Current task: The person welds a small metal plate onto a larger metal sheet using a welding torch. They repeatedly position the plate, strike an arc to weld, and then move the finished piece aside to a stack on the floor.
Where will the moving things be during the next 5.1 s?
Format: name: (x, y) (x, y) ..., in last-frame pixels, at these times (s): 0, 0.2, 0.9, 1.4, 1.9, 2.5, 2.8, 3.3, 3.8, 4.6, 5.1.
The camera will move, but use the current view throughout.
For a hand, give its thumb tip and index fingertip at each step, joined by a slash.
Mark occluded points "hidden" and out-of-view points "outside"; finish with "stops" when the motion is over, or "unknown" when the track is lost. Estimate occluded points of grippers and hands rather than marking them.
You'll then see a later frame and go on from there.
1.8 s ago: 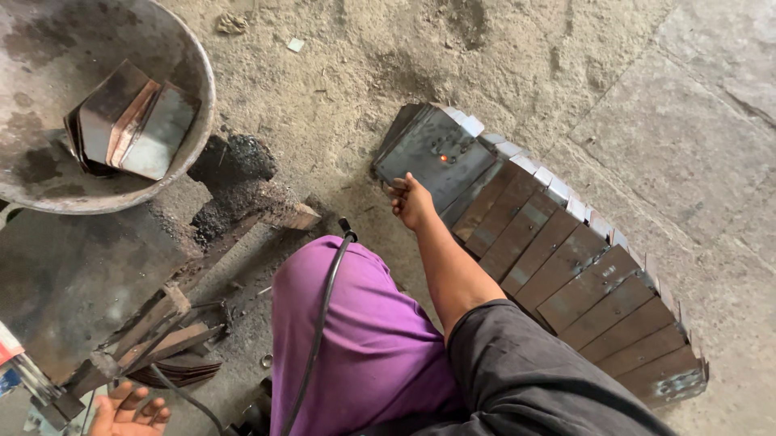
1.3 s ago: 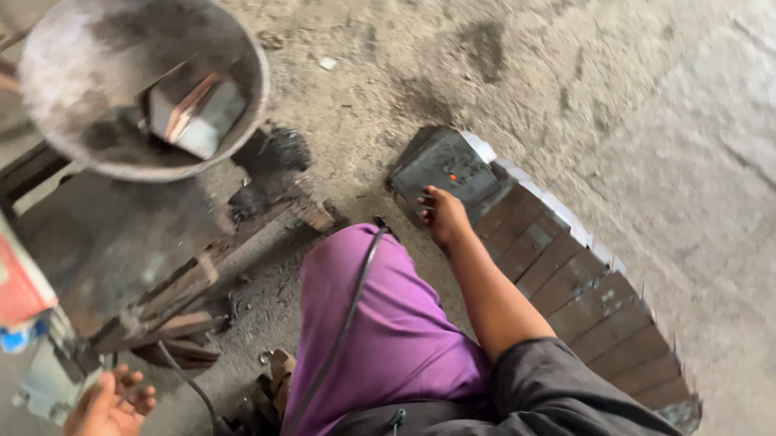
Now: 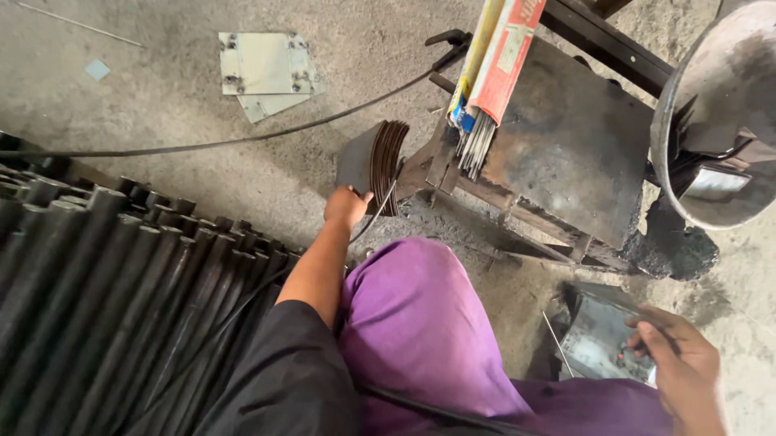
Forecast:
large curved metal sheet: (354, 163) (361, 161) (348, 134) (320, 68) (640, 216) (629, 190) stops
small bent metal plate: (715, 184) (715, 184) (715, 184) (715, 184) (715, 184) (715, 184) (751, 189) (770, 191) (601, 254) (570, 223) (567, 218)
left hand: (371, 194)/(353, 193) (376, 193)/(360, 191) (336, 157)/(334, 162) (293, 141)/(286, 136) (582, 234)/(619, 237) (563, 242)/(605, 222) (596, 268)/(618, 234) (631, 284)/(632, 261) (607, 284)/(608, 277) (578, 255)/(576, 247) (576, 252)/(570, 239)
right hand: (646, 328)/(642, 310) (639, 326)/(637, 309) (632, 329)/(631, 311) (641, 339)/(638, 319) (743, 376)/(736, 353) outside outside outside (624, 314)/(644, 316) (731, 404)/(750, 401) (690, 411)/(666, 392)

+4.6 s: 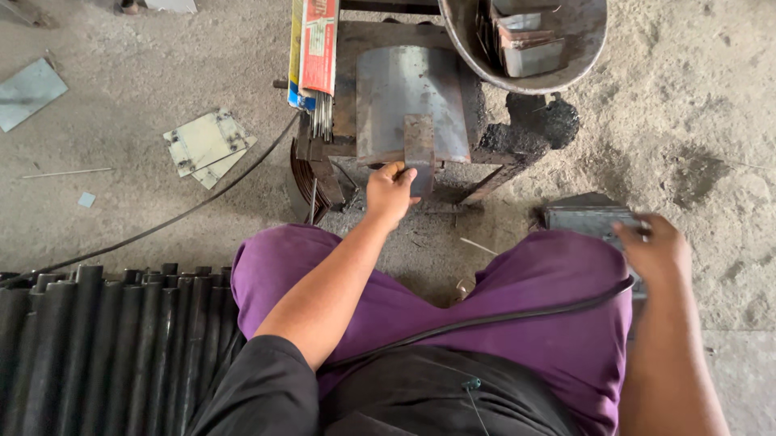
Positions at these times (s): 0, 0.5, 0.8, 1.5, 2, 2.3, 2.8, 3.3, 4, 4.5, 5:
welding electrode holder with rod and cable: hidden hidden hidden (736, 202) (695, 174) (578, 205) (565, 207) (562, 207) stops
right hand: (615, 228)/(638, 219) (620, 259)/(602, 256) (619, 263)/(605, 261) (720, 196)/(719, 189) (685, 168)/(702, 162) (543, 215)/(580, 186) (531, 217)/(563, 185) (527, 216)/(561, 185) (519, 217)/(556, 185) (520, 217)/(558, 183) (522, 216)/(566, 185)

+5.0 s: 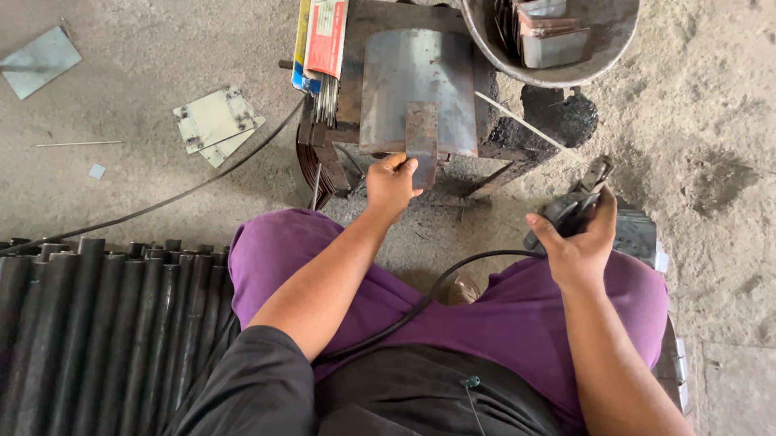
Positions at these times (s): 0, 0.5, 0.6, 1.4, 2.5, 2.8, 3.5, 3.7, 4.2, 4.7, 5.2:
welding electrode holder with rod and cable: (572, 206) (566, 206) (565, 207) (542, 206) (547, 183) (546, 197) stops
right hand: (534, 215)/(585, 185) (527, 216)/(577, 186) (527, 216)/(574, 185) (504, 221)/(545, 187) (506, 215)/(537, 183) (506, 209)/(541, 177) (509, 212)/(542, 182) (508, 210)/(537, 179) (508, 211)/(537, 182) stops

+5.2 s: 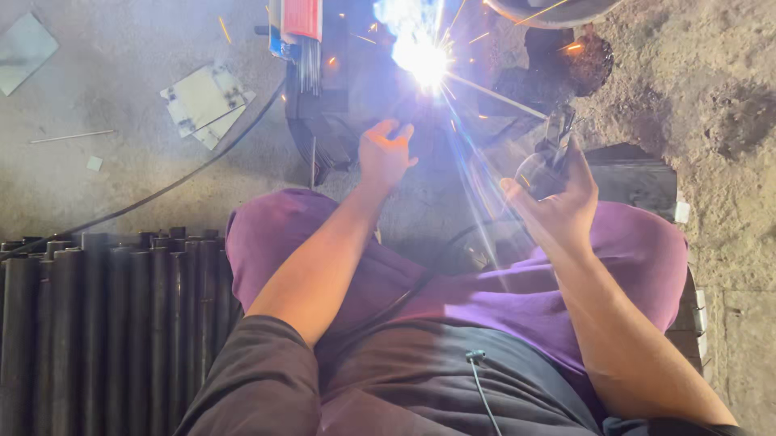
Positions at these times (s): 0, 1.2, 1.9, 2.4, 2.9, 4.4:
small bent metal plate: (416, 107) (431, 110) (432, 113) (432, 113) (432, 113) hidden
welding electrode holder with rod and cable: (548, 157) (430, 251) (364, 247) (356, 245) stops
left hand: (410, 127)/(406, 122) (435, 158)/(414, 167) (435, 156)/(419, 177) (436, 155)/(418, 184) (440, 155)/(422, 173) (440, 150)/(431, 150)
right hand: (506, 179)/(536, 151) (417, 274)/(434, 213) (362, 276)/(369, 227) (356, 271)/(359, 224) stops

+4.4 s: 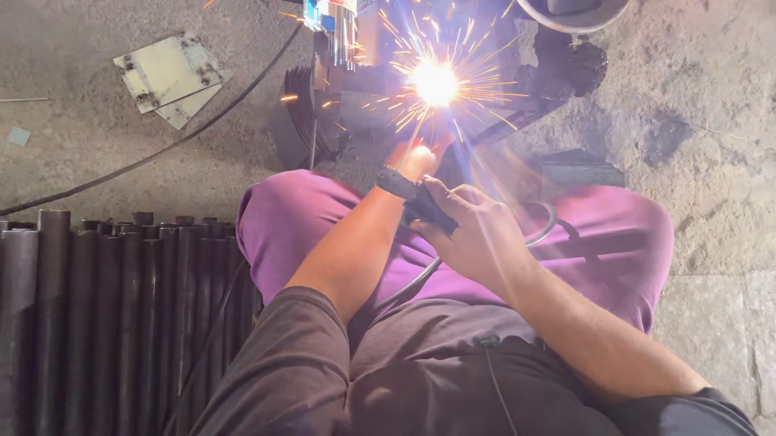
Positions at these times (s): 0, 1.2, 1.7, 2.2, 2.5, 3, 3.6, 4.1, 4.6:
welding electrode holder with rod and cable: (418, 200) (424, 195) (554, 136) (591, 153) (578, 152) (584, 151) (584, 149) stops
left hand: (450, 132)/(434, 134) (448, 140)/(426, 151) (447, 161)/(437, 140) (432, 172)/(429, 132) (434, 171)/(425, 131) (437, 170)/(425, 132) (436, 168)/(425, 131) (430, 167)/(421, 129) (437, 169)/(425, 129)
right hand: (417, 227)/(426, 177) (425, 223)/(429, 176) (563, 142)/(563, 127) (568, 159)/(590, 137) (558, 160)/(574, 139) (561, 160)/(577, 139) (560, 157)/(577, 140) (561, 157)/(577, 137) (553, 156)/(571, 142)

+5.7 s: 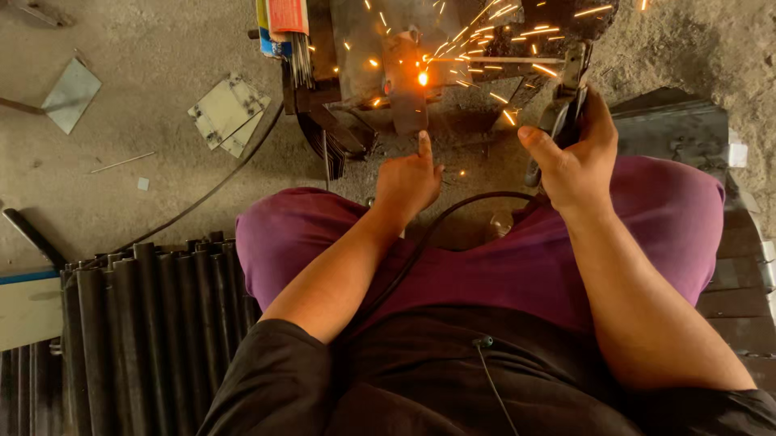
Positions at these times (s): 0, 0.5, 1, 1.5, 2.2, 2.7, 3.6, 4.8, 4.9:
welding electrode holder with rod and cable: (561, 111) (549, 104) (547, 102) (549, 102) (554, 100) (549, 100) (543, 114) (379, 154) (376, 149)
left hand: (440, 169)/(422, 131) (442, 172)/(423, 135) (444, 171)/(424, 133) (445, 172)/(424, 134) (441, 160)/(448, 173) (442, 169)/(439, 175) (458, 176)/(438, 138) (469, 184)/(465, 152) (470, 177)/(463, 146)
right hand: (528, 132)/(552, 96) (514, 122)/(542, 89) (515, 120)/(540, 96) (514, 120)/(536, 92) (519, 121)/(539, 97) (519, 124)/(537, 97) (511, 137)/(534, 113) (383, 176)/(384, 126) (388, 173)/(382, 126)

